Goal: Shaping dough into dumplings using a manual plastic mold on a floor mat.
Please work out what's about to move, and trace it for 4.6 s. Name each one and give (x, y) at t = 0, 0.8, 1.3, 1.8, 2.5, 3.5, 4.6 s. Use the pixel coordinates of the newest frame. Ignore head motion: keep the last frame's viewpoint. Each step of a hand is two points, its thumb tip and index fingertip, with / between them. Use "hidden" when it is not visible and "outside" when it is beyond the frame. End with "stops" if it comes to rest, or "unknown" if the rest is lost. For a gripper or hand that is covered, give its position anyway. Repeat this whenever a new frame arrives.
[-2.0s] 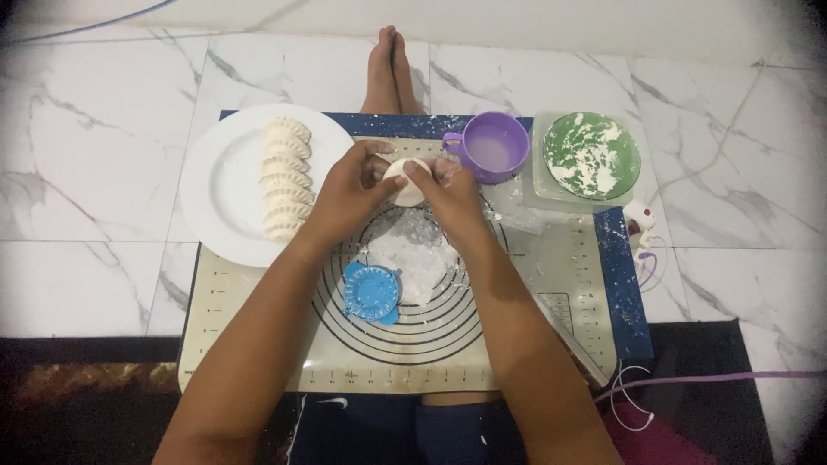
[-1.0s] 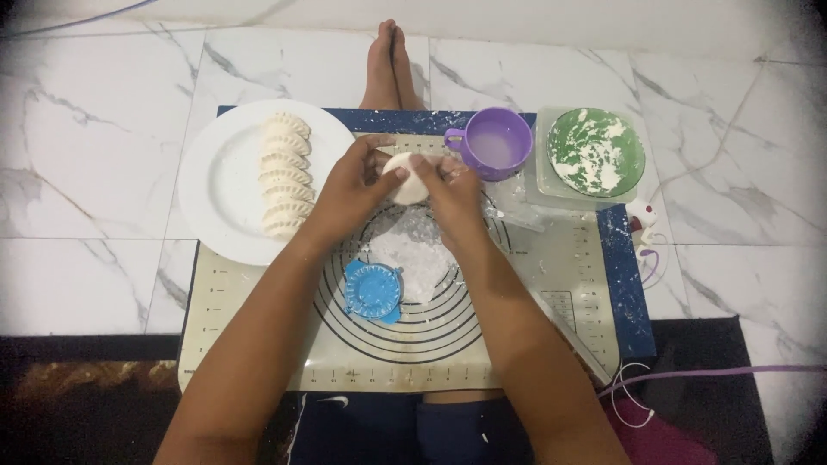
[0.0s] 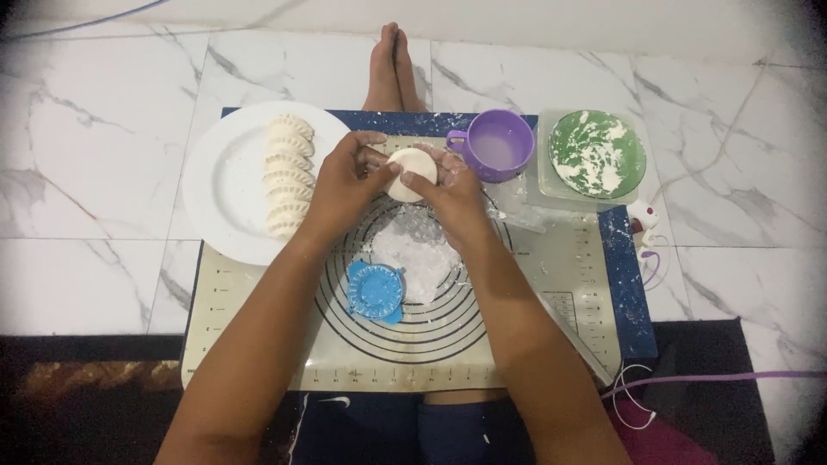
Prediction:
left hand: (398, 169)/(383, 141) (402, 175)/(390, 146) (407, 178)/(391, 145) (402, 172)/(386, 136) (406, 172)/(393, 139) (403, 181)/(392, 155) (398, 179)/(390, 155)
right hand: (403, 173)/(418, 149) (406, 175)/(417, 163) (412, 164)/(414, 169) (411, 161)/(410, 172) (420, 158)/(418, 164) (407, 167)/(408, 177) (403, 180)/(413, 167)

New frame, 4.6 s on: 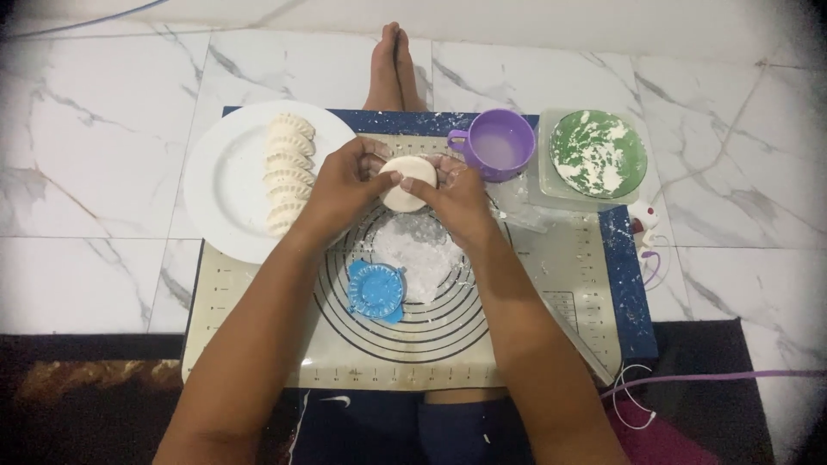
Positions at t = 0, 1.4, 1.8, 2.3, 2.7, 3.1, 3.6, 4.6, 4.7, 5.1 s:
round dough wrapper: (408, 183) (415, 175) (413, 185) (412, 189) (416, 182) (415, 181) (412, 185) (445, 162) (447, 162) (449, 156)
left hand: (398, 179)/(390, 154) (399, 168)/(385, 137) (403, 177)/(392, 152) (405, 181)/(394, 151) (404, 178)/(395, 149) (402, 173)/(390, 146) (403, 179)/(390, 151) (376, 280)/(383, 256) (378, 278)/(384, 260) (383, 267)/(393, 251)
right hand: (403, 180)/(413, 166) (411, 176)/(423, 159) (420, 164)/(420, 168) (410, 175)/(416, 175) (417, 171)/(423, 163) (415, 170)/(420, 155) (414, 170)/(420, 162) (445, 155)/(460, 134) (444, 157)/(459, 136) (467, 140)/(469, 129)

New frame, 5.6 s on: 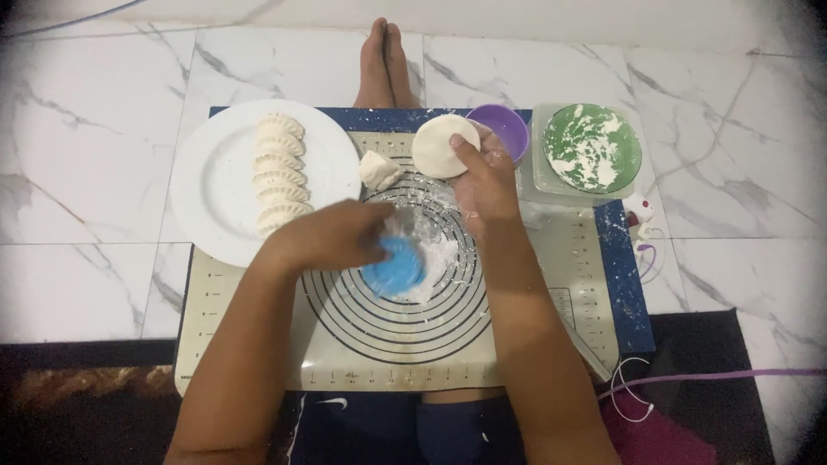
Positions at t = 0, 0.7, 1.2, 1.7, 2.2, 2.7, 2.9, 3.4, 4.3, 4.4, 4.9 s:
round dough wrapper: (445, 146) (419, 168) (409, 172) (400, 174) (395, 176) (385, 172) (388, 172) (403, 162) (404, 161) (404, 158) (392, 177)
blue plastic dumpling mold: (393, 266) (391, 163) (392, 162) (387, 171) (385, 172) (377, 171) (380, 171) (387, 163) (388, 166) (389, 164) (389, 180)
left hand: (376, 252)/(390, 232) (374, 185)/(372, 141) (374, 186)/(377, 148) (389, 183)/(378, 144) (393, 174)/(380, 149) (388, 172)/(372, 147) (391, 171)/(375, 145) (374, 168)/(384, 151) (392, 171)/(394, 161) (393, 174)/(389, 164) (405, 196)/(398, 158)
right hand: (455, 139)/(466, 122) (424, 161)/(441, 136) (407, 167)/(425, 146) (400, 163)/(416, 139) (403, 176)/(415, 136) (396, 184)/(405, 148) (403, 181)/(411, 149) (408, 170)/(414, 144) (387, 190)/(398, 155) (385, 200)/(395, 154) (397, 216)/(398, 158)

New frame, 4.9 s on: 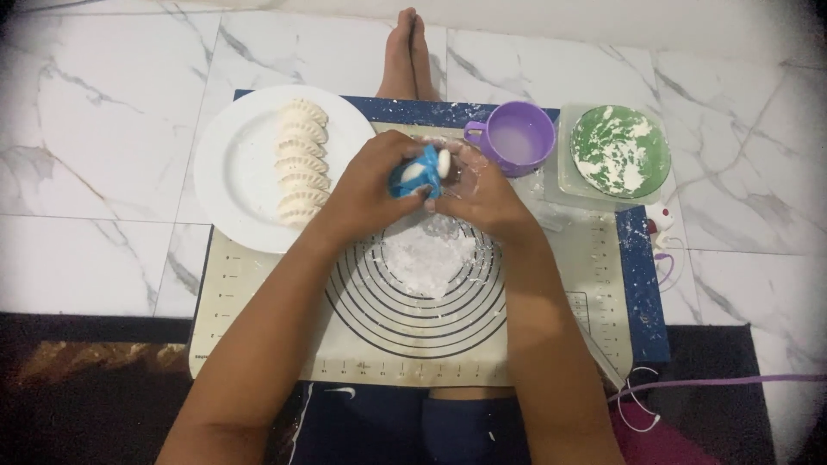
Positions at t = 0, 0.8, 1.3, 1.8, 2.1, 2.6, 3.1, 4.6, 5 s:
round dough wrapper: (417, 171) (411, 167) (411, 172) (404, 167) (410, 174) (412, 152) (377, 123) (379, 131) (386, 143)
blue plastic dumpling mold: (416, 173) (414, 170) (417, 171) (413, 164) (420, 170) (409, 152) (377, 131) (375, 136) (384, 144)
small scrap of excess dough: hidden hidden (443, 160) (444, 156) (450, 161) (454, 157) (457, 169) (461, 179) (428, 186)
left hand: (429, 191)/(426, 151) (425, 186)/(421, 151) (428, 185)/(425, 156) (428, 179)/(420, 149) (432, 185)/(427, 155) (420, 169)/(406, 146) (378, 131)/(371, 119) (370, 136)/(369, 126) (377, 142)/(381, 133)
right hand: (420, 210)/(425, 152) (422, 199)/(436, 155) (430, 167)/(421, 147) (439, 162)/(424, 134) (434, 156)/(420, 144) (456, 147)/(436, 135) (474, 137)/(454, 147) (476, 138)/(453, 172) (423, 194)/(428, 169)

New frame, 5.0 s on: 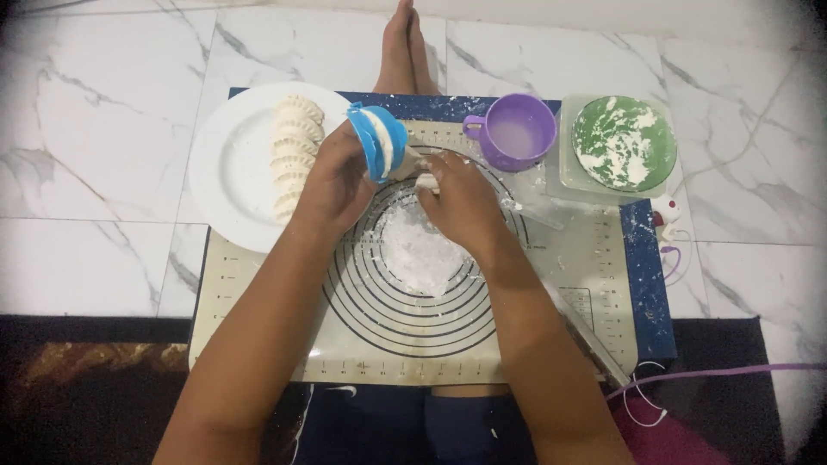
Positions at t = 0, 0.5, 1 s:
round dough wrapper: (380, 139) (411, 148) (437, 132)
blue plastic dumpling mold: (377, 141) (409, 153) (436, 132)
left hand: (370, 139)/(374, 129) (412, 160)/(408, 142) (407, 146)/(397, 118)
right hand: (422, 190)/(426, 165) (400, 178)/(421, 158) (407, 166)/(446, 134)

